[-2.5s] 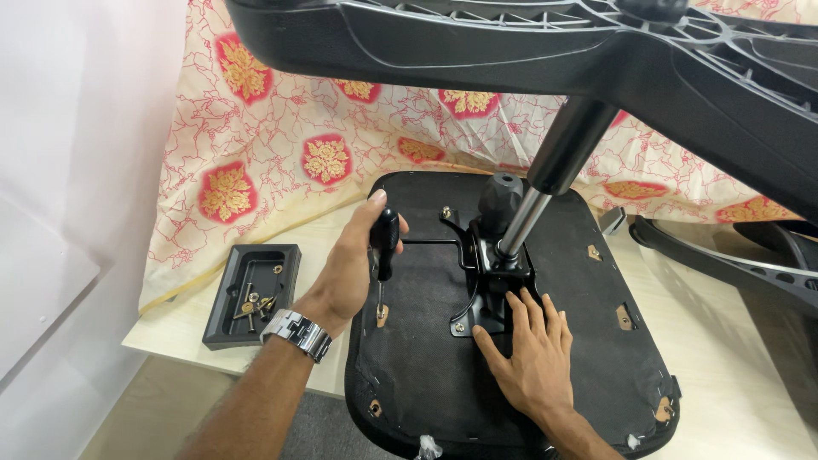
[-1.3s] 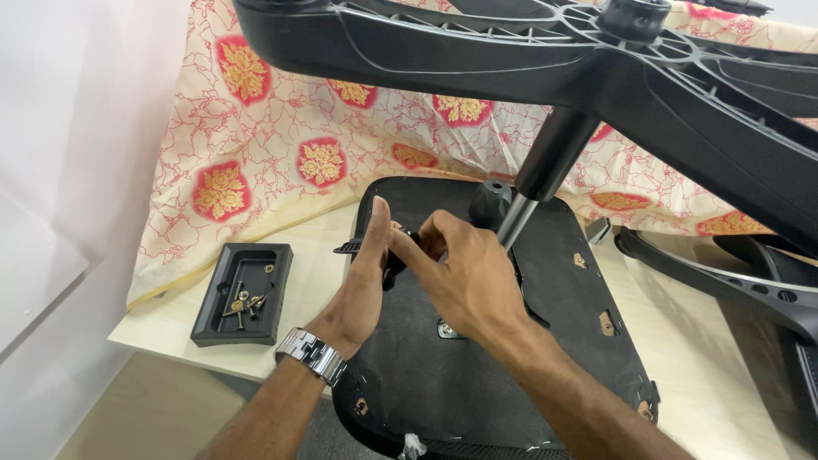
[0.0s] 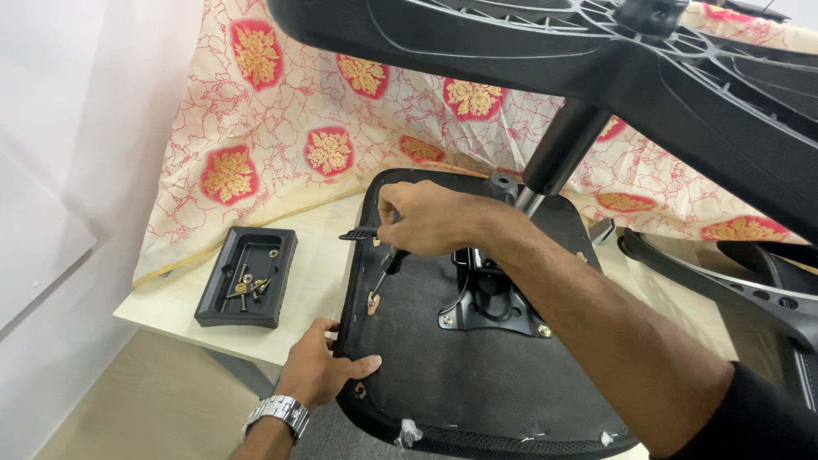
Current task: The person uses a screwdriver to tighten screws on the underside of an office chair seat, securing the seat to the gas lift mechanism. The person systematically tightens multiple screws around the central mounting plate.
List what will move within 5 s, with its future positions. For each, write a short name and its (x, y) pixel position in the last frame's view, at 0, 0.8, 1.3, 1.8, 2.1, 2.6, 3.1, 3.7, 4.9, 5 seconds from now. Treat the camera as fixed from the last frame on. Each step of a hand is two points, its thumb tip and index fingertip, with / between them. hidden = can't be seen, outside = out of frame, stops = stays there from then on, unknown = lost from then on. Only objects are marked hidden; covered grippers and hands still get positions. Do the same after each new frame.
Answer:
black-handled screwdriver: (390, 262) (390, 256) (386, 253) (380, 246) (383, 246) (397, 242) (391, 245) (379, 246) (363, 240) (366, 237)
brass screw: (372, 302) (374, 299) (373, 300) (371, 300) (371, 300) (372, 302) (370, 303) (363, 304) (354, 292) (357, 290)
left hand: (378, 363)/(339, 331) (378, 363)/(339, 340) (377, 365)/(341, 341) (377, 364)/(341, 341) (379, 366)/(342, 341) (378, 368)/(340, 343) (377, 370)/(339, 346) (372, 359)/(339, 367) (365, 362)/(329, 335) (365, 361)/(330, 333)
right hand: (389, 236)/(400, 230) (358, 205)/(360, 221) (365, 229)/(384, 201) (374, 203)/(366, 200) (389, 191)/(384, 181) (431, 182)/(395, 203) (413, 169)/(390, 206) (373, 181)/(392, 208) (337, 219)/(378, 194) (339, 202)/(385, 190)

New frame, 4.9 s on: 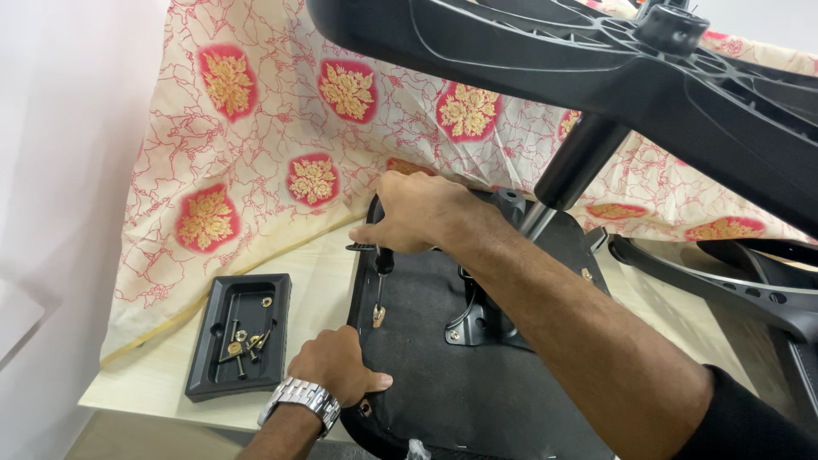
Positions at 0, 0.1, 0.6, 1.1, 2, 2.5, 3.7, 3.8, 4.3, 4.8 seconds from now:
black-handled screwdriver: (385, 261) (387, 257) (390, 258) (395, 261) (378, 254) (397, 248) (398, 253) (400, 253) (402, 251) (374, 271)
left hand: (391, 386)/(349, 361) (392, 386)/(349, 360) (393, 384)/(345, 357) (393, 382)/(346, 356) (388, 387)/(343, 349) (390, 386)/(343, 353) (391, 387)/(348, 357) (390, 387)/(347, 363) (380, 382)/(341, 355) (382, 211)/(391, 191)
right hand: (359, 242)/(394, 212) (360, 223)/(401, 208) (395, 246)/(365, 221) (354, 206)/(354, 175) (353, 231)/(369, 199) (382, 195)/(386, 201) (420, 195)/(397, 222) (427, 189)/(398, 215) (447, 185)/(397, 220) (387, 234)/(367, 221)

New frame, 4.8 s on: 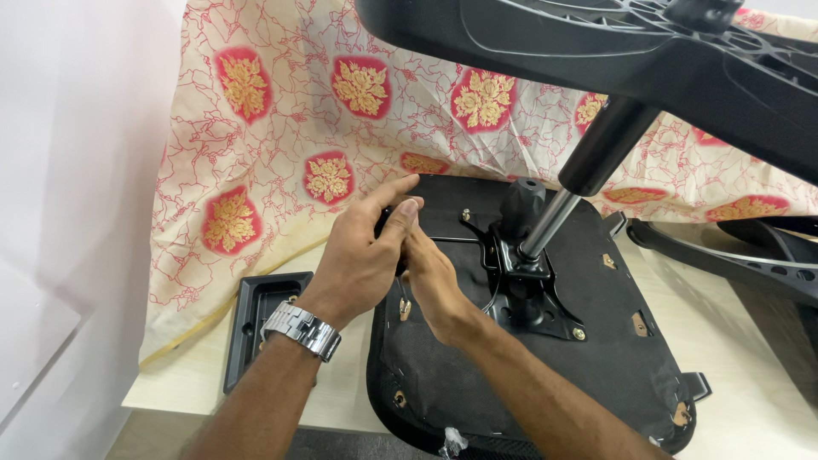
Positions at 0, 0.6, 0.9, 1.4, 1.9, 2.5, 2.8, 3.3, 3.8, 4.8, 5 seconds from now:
black-handled screwdriver: (401, 262) (404, 252) (398, 257) (420, 248) (405, 242) (417, 246) (406, 252) (404, 253) (416, 256) (413, 254) (405, 258)
left hand: (412, 201)/(417, 181) (428, 208)/(426, 214) (430, 185)/(413, 219) (433, 192)/(455, 220) (431, 218)/(410, 220) (427, 188)/(442, 212) (426, 199)/(392, 218) (420, 181)/(428, 224) (450, 207)/(423, 215) (432, 196)/(430, 215) (426, 202)/(391, 224)
right hand: (411, 225)/(389, 214) (511, 327)/(535, 294) (508, 324)/(529, 300) stops

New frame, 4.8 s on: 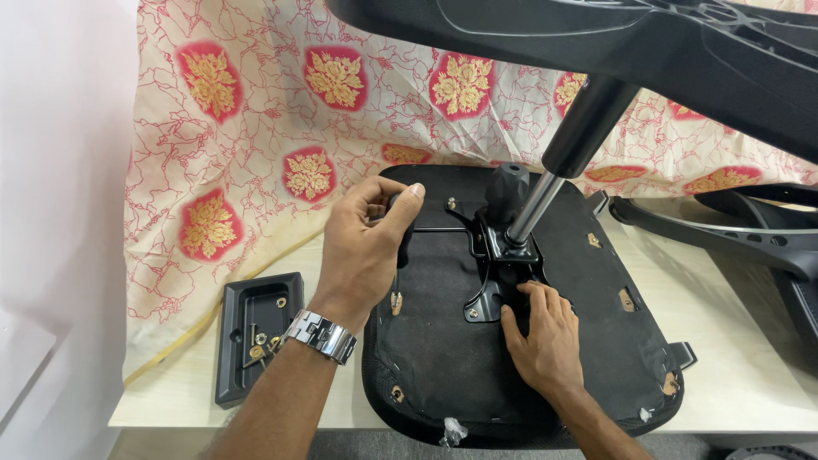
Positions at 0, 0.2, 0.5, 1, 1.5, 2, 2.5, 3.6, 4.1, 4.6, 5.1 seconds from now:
black-handled screwdriver: (403, 249) (395, 255) (380, 254) (410, 249) (406, 248) (406, 246) (432, 264) (411, 231) (411, 234) (471, 255) (490, 292)
left hand: (418, 189)/(417, 208) (412, 196)/(379, 220) (389, 209)/(385, 220) (408, 198)/(435, 225) (423, 194)/(423, 208) (439, 208)/(387, 232) (379, 221)/(386, 276) (411, 343)/(373, 311) (411, 343)/(371, 309) (412, 318)/(395, 283) (405, 293)/(401, 288)
right hand: (505, 308)/(523, 287) (505, 309)/(523, 287) (505, 309)/(523, 288) (505, 310)/(522, 289) (504, 310)/(521, 289) (455, 307)/(469, 278) (409, 207)/(423, 207) (384, 191)/(431, 174) (418, 214)/(407, 191) (508, 194)/(512, 211) (539, 281)/(522, 288)

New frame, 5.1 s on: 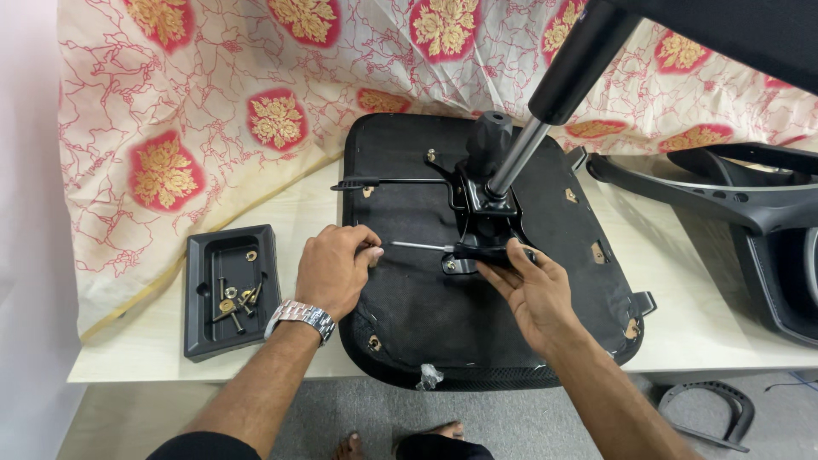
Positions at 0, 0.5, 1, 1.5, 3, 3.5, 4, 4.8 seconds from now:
black-handled screwdriver: (467, 250) (477, 263) (472, 268) (464, 269) (464, 271) (514, 288) (620, 282) (619, 319)
black office chair seat with gas lift and star base: (488, 215) (488, 215) (488, 215) (488, 215) (492, 209) (480, 206) (478, 202) (487, 201)
brass screw: (366, 253) (359, 253) (352, 253) (246, 292) hidden hidden hidden hidden
left hand: (381, 250)/(377, 246) (386, 242)/(368, 249) (346, 234)/(336, 249) (247, 296)/(242, 286) (379, 282)/(339, 250) (355, 284)/(311, 271) (475, 325)/(367, 285) (445, 321)/(355, 240)
right hand: (516, 239)/(499, 246) (530, 248)/(507, 259) (524, 250)/(506, 261) (517, 251)/(501, 263) (514, 256)/(500, 266) (563, 241)/(550, 264) (586, 242)/(594, 238) (567, 282)/(595, 264)

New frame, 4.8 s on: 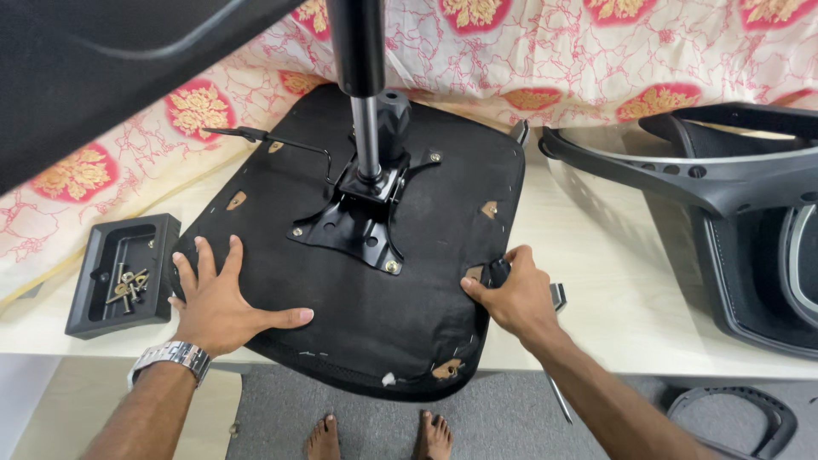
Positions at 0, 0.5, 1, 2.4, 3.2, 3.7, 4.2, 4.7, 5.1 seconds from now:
black-handled screwdriver: (524, 326) (487, 320) (464, 342) (528, 219) (516, 264) (510, 272) (513, 267) (501, 268) (497, 267)
black office chair seat with gas lift and star base: (364, 198) (369, 200) (373, 206) (371, 203) (362, 201) (382, 194) (371, 190) (362, 189) (364, 192)
left hand: (308, 324)/(233, 241) (279, 306)/(240, 207) (262, 276)/(257, 180) (336, 394)/(267, 267) (252, 360)/(249, 227) (301, 192)/(267, 141) (368, 64)/(379, 38) (381, 59)/(363, 61) (356, 131)/(334, 84)
right hand: (464, 283)/(508, 264) (446, 325)/(496, 309) (412, 347)/(475, 346) (490, 251)/(542, 220) (465, 280)/(538, 263) (454, 283)/(530, 271) (457, 276)/(529, 251) (450, 279)/(531, 263) (447, 281)/(526, 263)

